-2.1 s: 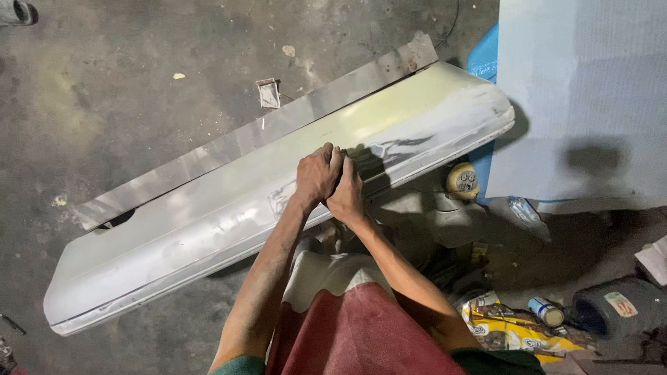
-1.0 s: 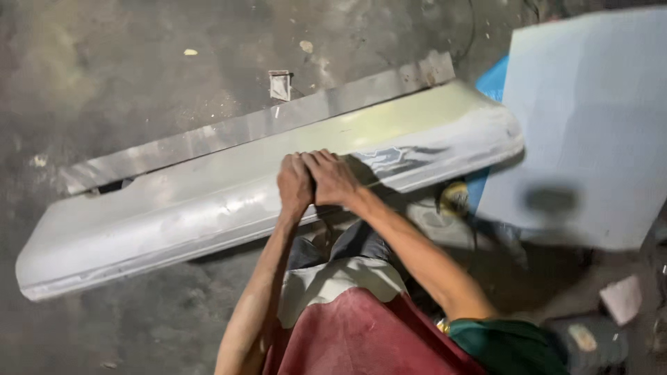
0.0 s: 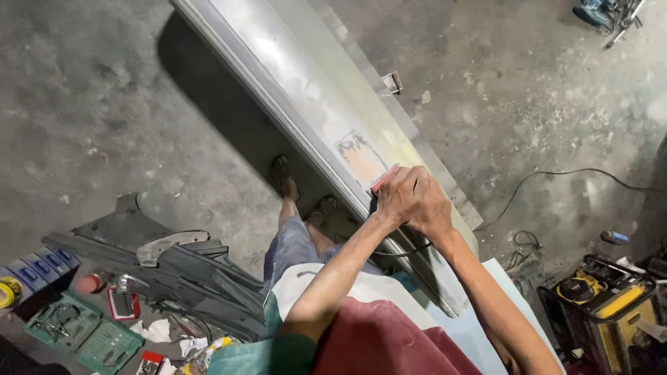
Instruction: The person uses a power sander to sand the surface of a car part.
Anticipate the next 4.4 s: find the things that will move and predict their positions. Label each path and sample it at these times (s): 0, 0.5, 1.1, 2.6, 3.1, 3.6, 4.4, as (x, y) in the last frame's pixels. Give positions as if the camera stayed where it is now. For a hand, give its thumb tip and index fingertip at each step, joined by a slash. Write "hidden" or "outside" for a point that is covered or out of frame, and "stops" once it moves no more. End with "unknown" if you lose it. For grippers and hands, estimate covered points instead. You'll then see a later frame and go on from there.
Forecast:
black and red corded power sander: (401, 195) (380, 165) (401, 179) (359, 127) (379, 131) (438, 204) (435, 204)
left hand: (427, 178)/(421, 181) (399, 139)/(398, 144) (415, 151)/(419, 153) (370, 93)/(379, 95) (403, 100)/(407, 105) (464, 179)/(467, 182) (460, 179)/(463, 182)
right hand: (397, 208)/(416, 183) (381, 176)/(393, 147) (403, 192)/(410, 167) (359, 132)/(369, 113) (385, 141)/(396, 118) (432, 215)/(451, 185) (421, 211)/(450, 182)

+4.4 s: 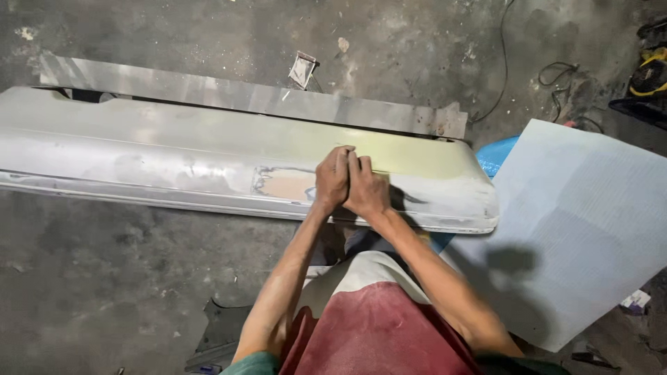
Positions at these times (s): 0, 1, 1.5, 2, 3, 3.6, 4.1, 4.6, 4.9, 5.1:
black and red corded power sander: (349, 182) (368, 170) (310, 152) (265, 144) (289, 183) (316, 184) (308, 183) (278, 184) (308, 191) (318, 190)
left hand: (344, 150)/(354, 147) (381, 137)/(388, 143) (316, 124)/(321, 124) (257, 110)/(270, 113) (279, 153)/(293, 146) (316, 162)/(321, 164) (312, 204)/(323, 148) (274, 198)/(278, 147) (302, 206)/(312, 153) (311, 203)/(324, 152)
right hand: (350, 193)/(349, 152) (366, 178)/(380, 145) (312, 166)/(318, 125) (272, 155)/(264, 114) (304, 191)/(289, 160) (322, 195)/(324, 180) (316, 198)/(313, 168) (280, 198)/(279, 166) (316, 204)/(310, 169) (327, 201)/(322, 167)

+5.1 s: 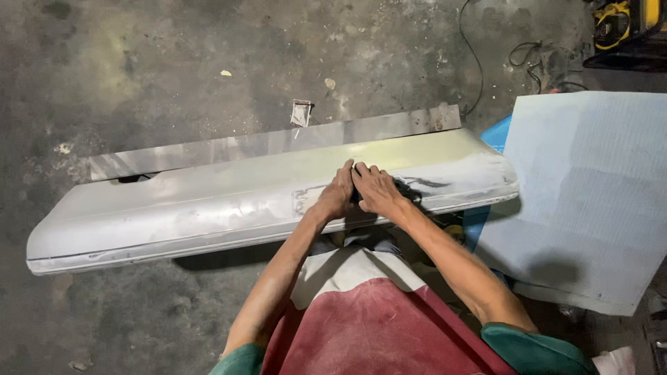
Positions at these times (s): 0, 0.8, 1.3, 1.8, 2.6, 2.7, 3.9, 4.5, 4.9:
black and red corded power sander: (354, 193) (310, 192) (349, 191) (341, 194) (359, 193) (360, 192) (363, 198) (331, 202) (360, 191)
left hand: (352, 205)/(352, 159) (311, 205)/(292, 157) (345, 204)/(335, 157) (345, 203)/(333, 163) (367, 202)/(356, 160) (369, 201)/(358, 159) (348, 180)/(344, 177) (310, 187)/(314, 196) (343, 177)/(347, 183)
right hand: (365, 201)/(353, 173) (319, 194)/(305, 171) (358, 192)/(346, 165) (357, 199)/(338, 177) (374, 206)/(353, 170) (378, 206)/(354, 169) (377, 201)/(348, 182) (344, 207)/(312, 182) (371, 198)/(342, 175)

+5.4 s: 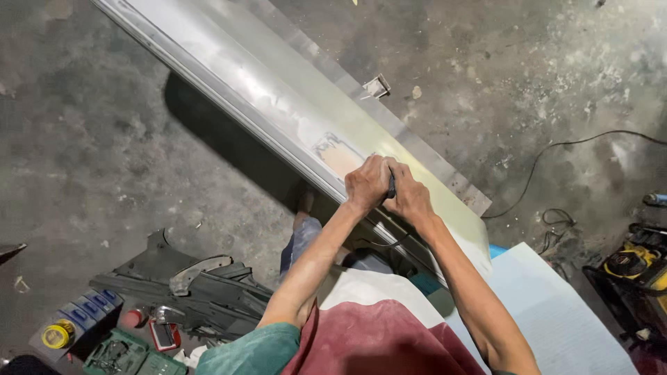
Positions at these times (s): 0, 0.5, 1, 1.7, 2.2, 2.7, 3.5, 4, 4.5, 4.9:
black and red corded power sander: (388, 185) (351, 158) (312, 123) (331, 131) (364, 154) (368, 163) (301, 107) (316, 125) (361, 163) (391, 183)
left hand: (387, 162)/(383, 172) (348, 132)/(344, 143) (308, 96)/(303, 105) (327, 102)/(322, 115) (364, 130)/(358, 140) (364, 141)/(359, 150) (292, 80)/(293, 90) (310, 100)/(311, 108) (362, 137)/(358, 146) (390, 160)/(383, 167)
right hand: (389, 201)/(387, 163) (352, 175)/(351, 135) (314, 139)/(311, 94) (331, 151)/(330, 104) (364, 171)/(361, 130) (366, 181)/(365, 139) (301, 128)/(298, 80) (318, 145)/(315, 99) (362, 182)/(360, 136) (387, 198)/(386, 159)

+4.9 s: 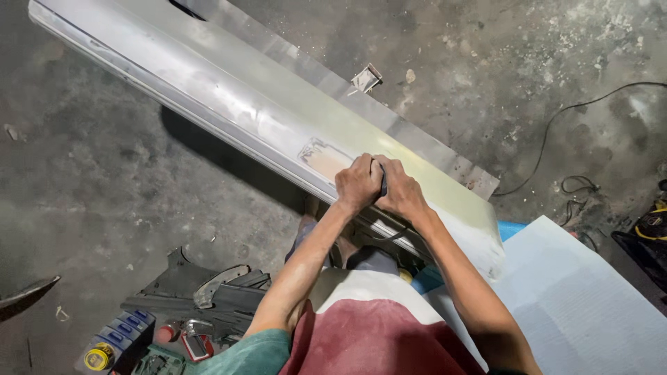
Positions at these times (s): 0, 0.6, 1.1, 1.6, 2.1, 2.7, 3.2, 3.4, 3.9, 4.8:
black and red corded power sander: (380, 183) (338, 145) (304, 112) (358, 137) (403, 170) (361, 139) (314, 104) (325, 107) (370, 138) (371, 143)
left hand: (376, 161)/(370, 169) (338, 123)/(329, 129) (302, 89)/(294, 99) (360, 114)/(350, 121) (406, 150)/(394, 154) (363, 116)/(353, 124) (314, 78)/(305, 90) (326, 79)/(317, 95) (374, 111)/(363, 122) (374, 120)/(363, 127)
right hand: (379, 198)/(373, 159) (338, 160)/(336, 123) (302, 124)/(301, 85) (351, 153)/(355, 113) (397, 181)/(401, 145) (355, 153)/(359, 114) (309, 115)/(312, 78) (313, 119)/(325, 83) (361, 147)/(373, 117) (367, 158)/(372, 119)

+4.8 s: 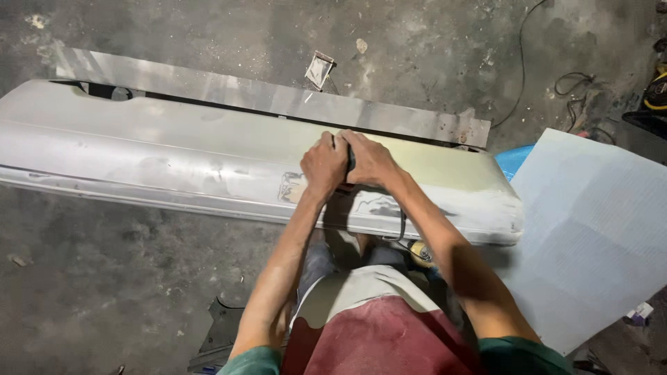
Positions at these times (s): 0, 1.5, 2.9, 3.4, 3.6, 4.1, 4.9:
black and red corded power sander: (347, 161) (347, 158) (252, 161) (300, 159) (328, 159) (392, 170) (304, 152)
left hand: (339, 138)/(333, 147) (340, 131)/(333, 143) (232, 133)/(235, 145) (288, 135)/(287, 145) (316, 135)/(313, 145) (383, 143)/(375, 154) (292, 127)/(291, 139)
right hand: (349, 180)/(337, 136) (351, 176)/(340, 137) (266, 174)/(237, 135) (311, 175)/(289, 135) (335, 175)/(318, 137) (394, 184)/(383, 143) (309, 167)/(295, 127)

